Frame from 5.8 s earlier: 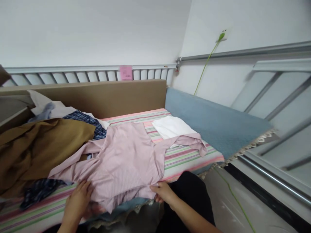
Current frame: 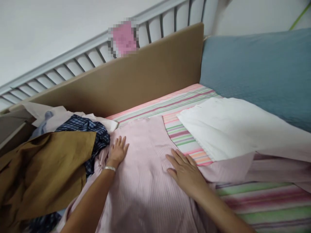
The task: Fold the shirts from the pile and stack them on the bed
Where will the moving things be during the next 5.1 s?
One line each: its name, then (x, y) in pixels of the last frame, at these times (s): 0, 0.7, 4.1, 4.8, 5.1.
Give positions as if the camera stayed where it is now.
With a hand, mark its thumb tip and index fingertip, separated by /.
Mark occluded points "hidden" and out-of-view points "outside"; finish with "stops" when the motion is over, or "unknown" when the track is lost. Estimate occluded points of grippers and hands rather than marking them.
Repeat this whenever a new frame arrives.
pink ribbed long-sleeve shirt: (145, 175) (140, 195) (142, 185) (137, 176) (137, 174)
left hand: (126, 143)/(123, 136) (106, 197)/(104, 184) outside/(140, 208) (115, 195)/(117, 179) (107, 190)/(114, 184)
right hand: (170, 169)/(166, 156) (161, 196)/(156, 177) outside (159, 133)/(164, 134) (162, 129)/(164, 129)

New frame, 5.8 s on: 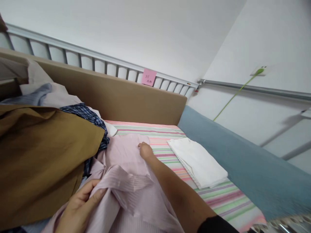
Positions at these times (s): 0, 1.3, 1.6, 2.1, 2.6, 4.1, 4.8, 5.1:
pink ribbed long-sleeve shirt: (132, 191) (141, 222) (134, 215) (134, 222) (145, 227) (137, 224) (129, 213) (135, 214)
left hand: (105, 187)/(107, 183) (109, 177)/(105, 171) (85, 208)/(80, 197) (89, 204)/(88, 203) (74, 169)/(70, 160) (33, 189)/(57, 176) (7, 222)/(38, 200) (28, 184)/(36, 178)
right hand: (141, 149)/(138, 147) outside outside/(157, 214) stops

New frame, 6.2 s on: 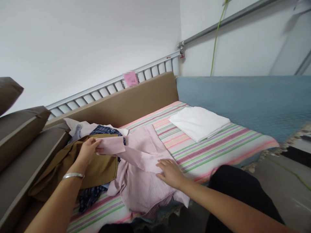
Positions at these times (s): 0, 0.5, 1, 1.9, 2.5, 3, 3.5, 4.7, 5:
pink ribbed long-sleeve shirt: (143, 168) (144, 168) (145, 162) (153, 153) (152, 162) (149, 167) (147, 167) (147, 162) (152, 160)
left hand: (103, 140)/(100, 141) (104, 137)/(101, 138) (118, 127)/(117, 128) (148, 124)/(148, 123) (162, 172)/(158, 173) (168, 173)/(169, 168) (153, 186)/(152, 174) unknown
right hand: (158, 175)/(156, 166) (144, 164)/(144, 165) (155, 159)/(156, 160) (164, 157)/(165, 158) (172, 152)/(171, 155) (170, 155)/(168, 156) (157, 159)/(155, 150) (126, 143)/(127, 143) (130, 138)/(132, 137)

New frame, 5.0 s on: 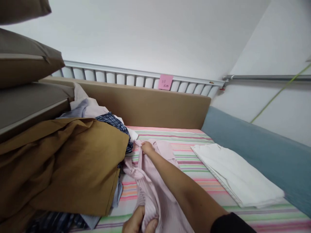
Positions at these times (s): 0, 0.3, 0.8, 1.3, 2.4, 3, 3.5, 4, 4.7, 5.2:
pink ribbed long-sleeve shirt: (158, 191) (165, 194) (163, 198) (173, 224) outside outside outside outside outside outside
right hand: (139, 145)/(141, 145) (153, 146)/(155, 146) (157, 149)/(154, 145) (139, 171)/(135, 170) (217, 118)/(219, 117) outside/(238, 229) outside outside outside outside

